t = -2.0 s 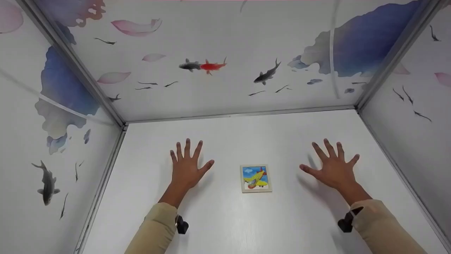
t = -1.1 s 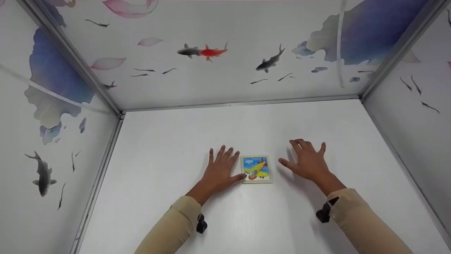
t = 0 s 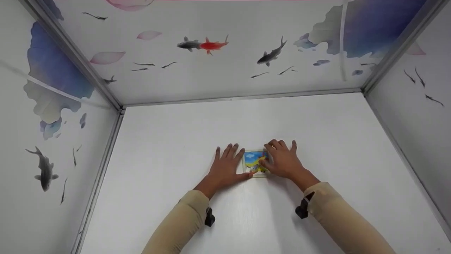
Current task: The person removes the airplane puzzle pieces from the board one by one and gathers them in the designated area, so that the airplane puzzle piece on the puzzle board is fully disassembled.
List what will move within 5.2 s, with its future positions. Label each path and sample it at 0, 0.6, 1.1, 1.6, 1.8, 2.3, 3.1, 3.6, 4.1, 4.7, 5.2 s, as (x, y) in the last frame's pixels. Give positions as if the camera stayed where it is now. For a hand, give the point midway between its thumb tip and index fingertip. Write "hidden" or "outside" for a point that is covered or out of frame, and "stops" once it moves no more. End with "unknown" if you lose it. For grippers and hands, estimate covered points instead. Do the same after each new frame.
blue puzzle piece with cloud: (249, 155) (249, 155) (249, 156) (249, 157) (249, 157) (249, 157) (250, 157) (262, 154) (286, 152) stops
right hand: (265, 154) (251, 158) (248, 158) (248, 159) (248, 159) (248, 159) (249, 160) (265, 154) (288, 152) stops

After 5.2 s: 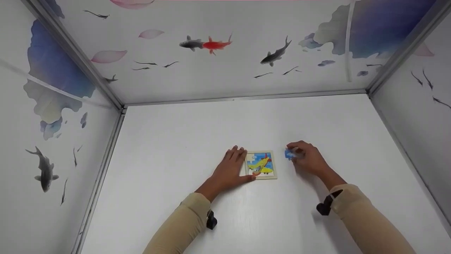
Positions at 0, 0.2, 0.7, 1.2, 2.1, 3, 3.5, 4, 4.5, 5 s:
blue sky puzzle piece: (260, 157) (260, 157) (260, 157) (260, 157) (257, 159) (258, 159) (258, 158) (261, 157) (273, 155) (292, 154)
right hand: (293, 153) (290, 152) (268, 155) (258, 158) (259, 163) (261, 159) (260, 160) (261, 159) (275, 156) (294, 154)

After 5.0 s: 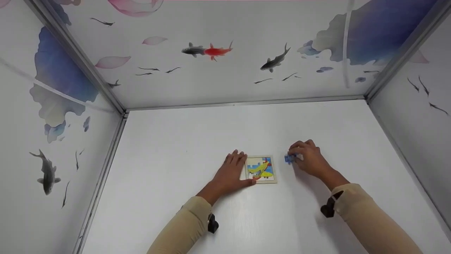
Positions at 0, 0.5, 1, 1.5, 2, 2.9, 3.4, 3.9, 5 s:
blue sky puzzle piece: (292, 158) (302, 158) stops
right hand: (293, 158) (303, 160) (301, 160) (302, 160) (303, 159) (276, 161) (268, 163) stops

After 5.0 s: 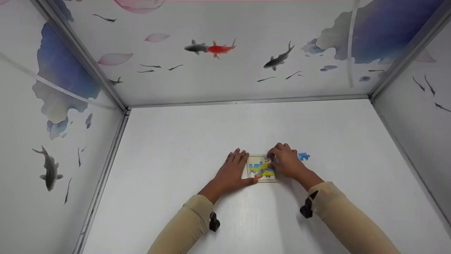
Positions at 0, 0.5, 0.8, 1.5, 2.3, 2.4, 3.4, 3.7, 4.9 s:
puzzle piece with red airplane tail: (270, 159) (270, 159) (271, 160) (297, 155) (317, 156) stops
right hand: (271, 162) (270, 162) (271, 162) (298, 157) (319, 157) (318, 158) (318, 157) (317, 157) (256, 169)

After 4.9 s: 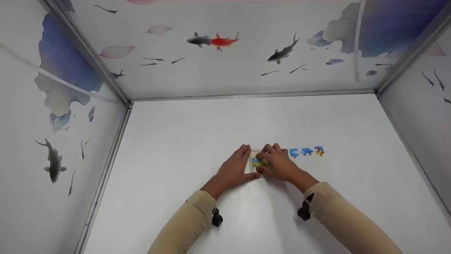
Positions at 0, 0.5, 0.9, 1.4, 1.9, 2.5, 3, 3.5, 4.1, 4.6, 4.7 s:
blue and yellow wing puzzle piece: (256, 163) (257, 162) (257, 162) (257, 162) (257, 162) (271, 161) (293, 165) (297, 166) stops
right hand: (259, 163) (257, 164) (257, 164) (257, 164) (257, 164) (272, 163) (294, 167) (298, 169) stops

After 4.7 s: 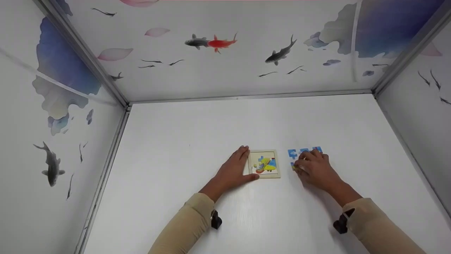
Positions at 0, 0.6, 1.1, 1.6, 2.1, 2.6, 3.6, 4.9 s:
yellow airplane body puzzle piece: (264, 163) (264, 163) (264, 163) (264, 163) (264, 162) (263, 162) (264, 161) (285, 163)
right hand: (298, 169) (297, 168) (289, 166) (271, 164) (263, 164) (262, 164) (262, 165) (285, 165)

